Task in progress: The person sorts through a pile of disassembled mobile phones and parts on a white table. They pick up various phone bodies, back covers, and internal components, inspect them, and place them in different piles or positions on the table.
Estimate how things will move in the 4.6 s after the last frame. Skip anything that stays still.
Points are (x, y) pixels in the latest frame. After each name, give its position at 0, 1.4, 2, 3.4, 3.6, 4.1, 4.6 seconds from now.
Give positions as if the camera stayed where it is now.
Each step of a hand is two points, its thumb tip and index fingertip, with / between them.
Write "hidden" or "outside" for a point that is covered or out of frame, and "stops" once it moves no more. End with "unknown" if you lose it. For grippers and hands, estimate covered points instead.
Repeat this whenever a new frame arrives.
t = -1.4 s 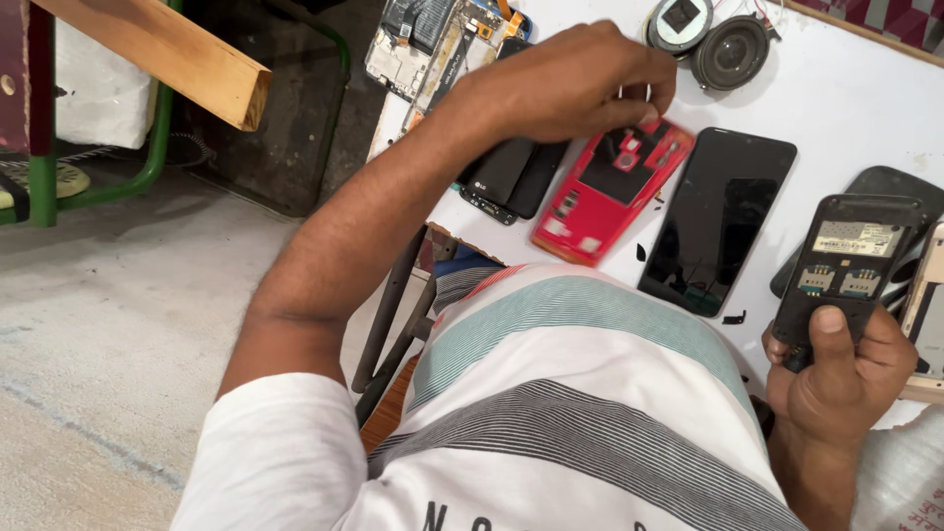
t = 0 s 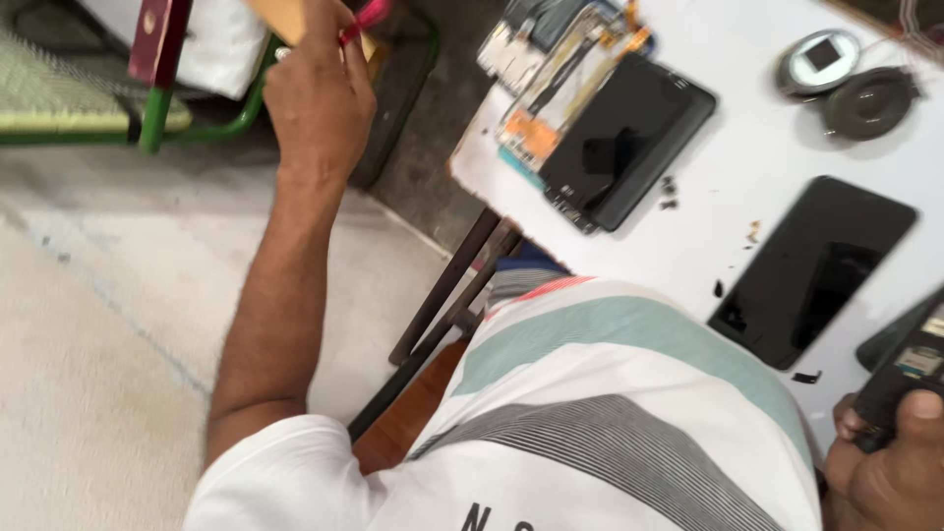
red phone back cover: (364, 18) (453, 52) (568, 42) (547, 48) stops
small black feature phone body: (912, 361) (901, 345) (911, 301) (922, 305) (943, 317) outside outside
round black speaker: (870, 103) (870, 103) (870, 103) (870, 103) (868, 74) (837, 64) (842, 68)
round silver speaker: (819, 62) (819, 62) (819, 62) (819, 62) (808, 60) (786, 55) (785, 46)
left hand: (357, 43)/(347, 16) outside (570, 65)/outside (766, 131)/(773, 119) (854, 80)/(879, 45) (800, 101)/(855, 18) (776, 84)/(825, 11)
right hand: (914, 401)/(878, 403) (883, 363)/(857, 382) (895, 343)/(858, 348) (902, 350)/(856, 344) (917, 359)/(870, 349) (927, 357)/(878, 353) (925, 362)/(878, 356)

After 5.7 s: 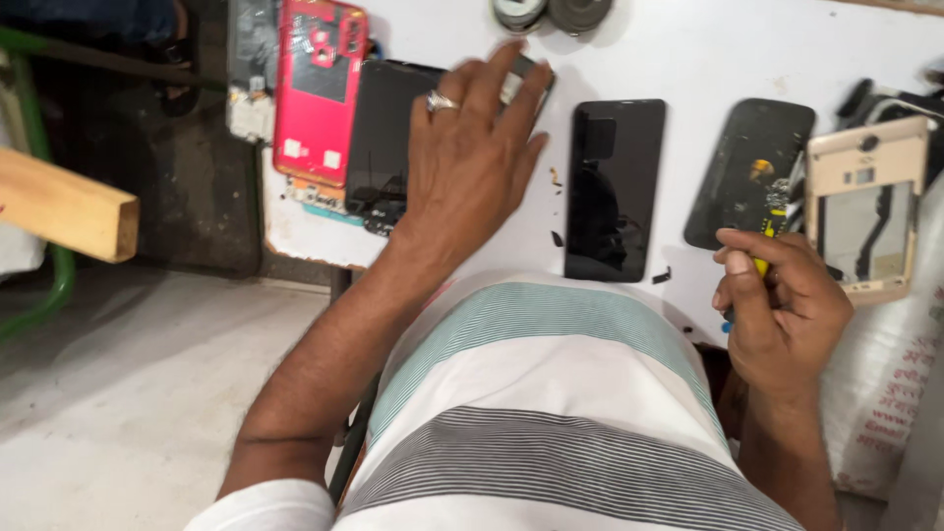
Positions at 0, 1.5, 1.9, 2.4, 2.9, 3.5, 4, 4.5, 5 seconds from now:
small black feature phone body: (527, 86) (498, 126) stops
yellow-handled screwdriver: (764, 251) outside (827, 267) (874, 302) outside (929, 261) outside (920, 250) (908, 226)
gold phone frame: (866, 211) (874, 236) (637, 93) (704, 105) (851, 50) (933, 246) outside (802, 140) (802, 140)
white and grey toothbrush: hidden outside outside (876, 179) outside outside outside (916, 121) (871, 96)
black Motorola phone body: (749, 174) (749, 174) (749, 174) (749, 174) (749, 174) (749, 174) (749, 208) (777, 84) (688, 259)
left hand: (541, 139)/(538, 71) (828, 238)/(861, 148) (574, 98)/(563, 44) (640, 160)/(617, 83) (791, 141)/(793, 71) (758, 357)/(844, 279) (676, 235)/(794, 175) (739, 138)/(698, 86) (638, 269)/(632, 259)
right hand: (731, 256)/(724, 238) (898, 301)/(939, 274) (759, 293)/(810, 276) (825, 294)/(834, 290) outside (893, 298)/(887, 297) outside (852, 241)/(860, 241) (847, 219)/(865, 211)

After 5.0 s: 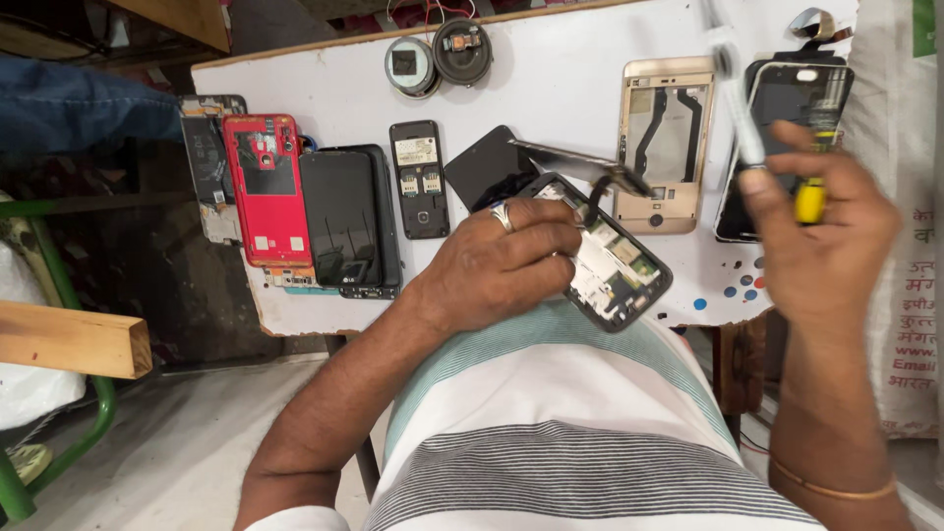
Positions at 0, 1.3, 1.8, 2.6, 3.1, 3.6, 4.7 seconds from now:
yellow-handled screwdriver: (814, 174) (698, 177) (692, 177) (712, 201) (606, 297) (612, 212) hidden
white and grey toothbrush: (727, 66) (727, 92) stops
black Motorola phone body: (602, 258) (524, 257) (511, 248) (517, 243) (533, 318) (523, 227) (576, 204)
phone display panel with flex cable: (583, 162) (611, 150) (603, 176) (611, 179) (563, 261) hidden (498, 235)
left hand: (564, 276)/(553, 269) (508, 280)/(505, 293) (479, 268)/(504, 263) (492, 257)/(505, 258) (526, 286)/(522, 288) (539, 269)/(523, 242) (490, 217)/(491, 138)
right hand: (755, 181)/(774, 168) (663, 210)/(668, 201) (655, 203)/(655, 207) (644, 235)/(663, 213) (571, 336)/(603, 312) (580, 267)/(595, 197) (640, 188)/(560, 182)

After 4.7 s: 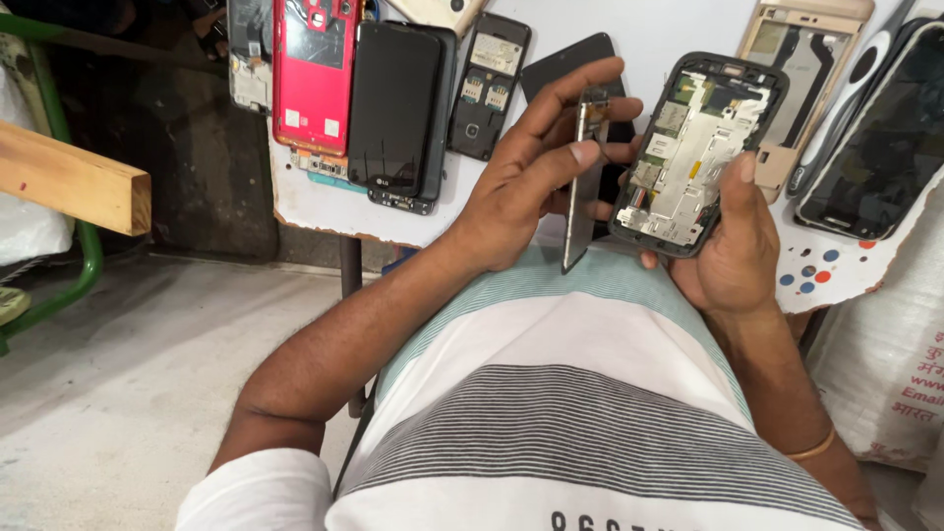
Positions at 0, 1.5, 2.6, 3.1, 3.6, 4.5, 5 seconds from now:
yellow-handled screwdriver: hidden (702, 105) hidden hidden (655, 116) hidden hidden
black Motorola phone body: (698, 155) (720, 159) (715, 166) (691, 160) (691, 168) (736, 169) (739, 168)
phone display panel with flex cable: (584, 180) (578, 153) (570, 177) (572, 177) (586, 166) (582, 203) (611, 196)
left hand: (585, 156)/(605, 72) (607, 199)/(614, 112) (563, 164)/(583, 83) (610, 208)/(593, 90) (622, 204)/(613, 111) (636, 241)/(642, 145) (650, 215)/(662, 138)
right hand: (756, 160)/(654, 143) (676, 206)/(661, 188) (667, 212)/(663, 189) (673, 208)/(648, 160) (662, 220)/(650, 166) (672, 208)/(675, 188) (680, 201)/(673, 193)

